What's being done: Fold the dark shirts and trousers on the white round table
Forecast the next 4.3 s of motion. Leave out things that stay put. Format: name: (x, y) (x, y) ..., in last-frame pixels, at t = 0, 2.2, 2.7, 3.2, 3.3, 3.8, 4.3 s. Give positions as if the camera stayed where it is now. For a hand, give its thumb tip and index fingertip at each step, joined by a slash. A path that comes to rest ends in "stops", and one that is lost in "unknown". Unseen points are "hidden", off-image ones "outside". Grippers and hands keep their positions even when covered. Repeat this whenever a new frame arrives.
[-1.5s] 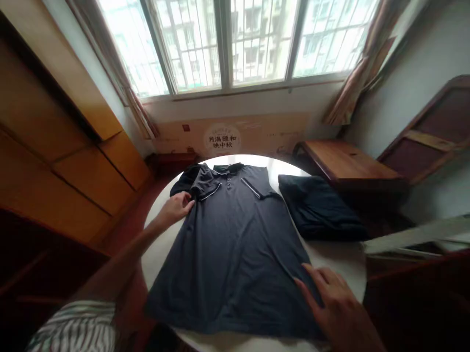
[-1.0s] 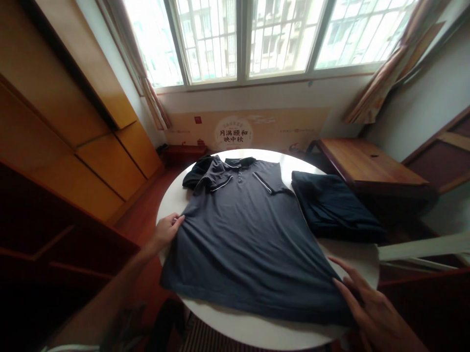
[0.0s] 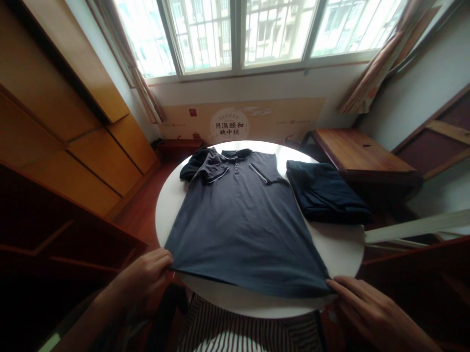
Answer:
dark grey polo shirt: (242, 217) (235, 215) (238, 213) (242, 210) (242, 209) (246, 203) (244, 206)
left hand: (161, 268)/(170, 272) (208, 151)/(207, 148) (220, 156)/(221, 154) (219, 151)/(221, 148) (219, 150)/(221, 148) (221, 158)/(223, 156) (188, 254)/(199, 251)
right hand: (345, 295)/(326, 284) (220, 175)/(218, 172) (272, 161)/(277, 159) (275, 155)/(278, 151) (280, 153)/(281, 150) (277, 185)/(275, 183) (316, 279)/(302, 272)

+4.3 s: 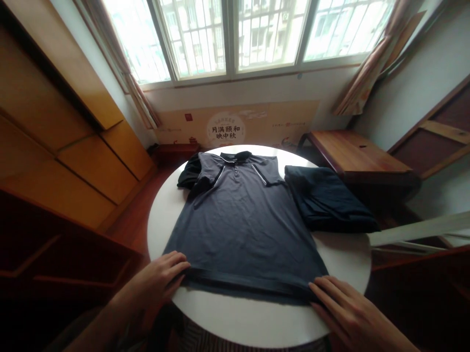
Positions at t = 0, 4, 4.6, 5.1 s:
dark grey polo shirt: (241, 217) (275, 229) (273, 228) (255, 218)
right hand: (322, 301)/(306, 290) (260, 159)/(260, 154) (240, 312)/(238, 265) (222, 296)/(217, 272)

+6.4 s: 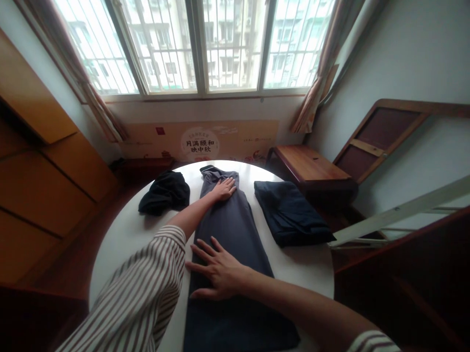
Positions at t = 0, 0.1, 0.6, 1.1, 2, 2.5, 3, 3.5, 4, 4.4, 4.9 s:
left hand: (236, 188)/(236, 180) (237, 185)/(236, 178) (212, 166)/(211, 163) unknown
right hand: (194, 301)/(184, 263) (194, 304)/(184, 264) (201, 275)/(194, 249) (204, 270)/(197, 247) (205, 260)/(199, 245) (230, 213)/(242, 199) (219, 236)/(215, 218) unknown

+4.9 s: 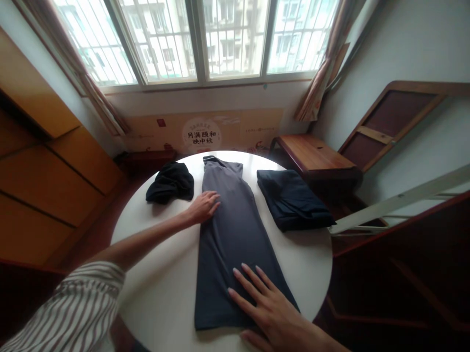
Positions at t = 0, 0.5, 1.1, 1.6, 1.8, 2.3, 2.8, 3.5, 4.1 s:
left hand: (219, 202)/(219, 197) (209, 327)/(207, 318) (201, 337)/(198, 337) (201, 325)/(195, 327) (207, 277)/(209, 277) (232, 226)/(238, 214) (205, 204)/(199, 193) (213, 210)/(206, 205) (204, 281)/(208, 277)
right hand: (246, 335)/(229, 291) (224, 231)/(211, 226) (214, 215)/(209, 207) (220, 286)/(209, 265) (258, 287)/(251, 270) (276, 299)/(270, 286) (258, 227)/(258, 222) (250, 206)/(250, 204) (267, 270)/(260, 260)

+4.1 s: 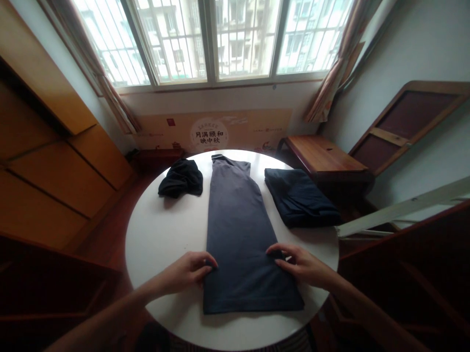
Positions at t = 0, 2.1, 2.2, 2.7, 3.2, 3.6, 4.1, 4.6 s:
dark grey polo shirt: (239, 226) (235, 202) (234, 203) (235, 203) (235, 203) (234, 203) (233, 202) (236, 221)
left hand: (212, 269)/(216, 266) (215, 167)/(214, 167) (223, 174)/(225, 170) (247, 186)/(248, 178) (246, 183)/(247, 175) (224, 187)/(222, 179) (215, 188)/(205, 181) (218, 217)/(214, 212)

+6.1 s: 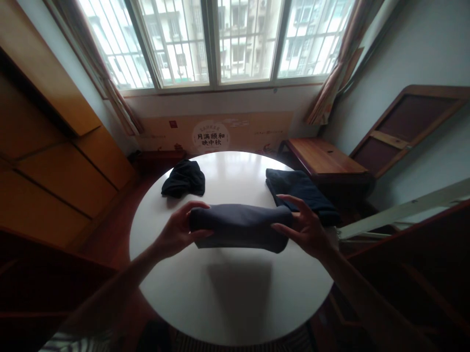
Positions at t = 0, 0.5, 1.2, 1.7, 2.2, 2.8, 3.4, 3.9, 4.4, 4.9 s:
dark grey polo shirt: (239, 225) (233, 221) (234, 210) (236, 212) (234, 213) (237, 213) (234, 226) stops
left hand: (209, 236)/(206, 210) (216, 203)/(210, 196) (215, 195)/(207, 188) (215, 213)/(206, 201) (228, 208)/(231, 198) (218, 209)/(218, 201) (214, 241)/(224, 238) (209, 215)/(209, 213) (220, 218)/(221, 215) (217, 210)/(214, 211)
right hand: (272, 228)/(275, 199) (249, 205)/(256, 192) (248, 193)/(262, 175) (250, 197)/(256, 182) (235, 202)/(236, 192) (251, 204)/(245, 194) (271, 238)/(253, 232) (251, 207)/(252, 198) (237, 223)/(240, 228) (236, 259)/(239, 266)

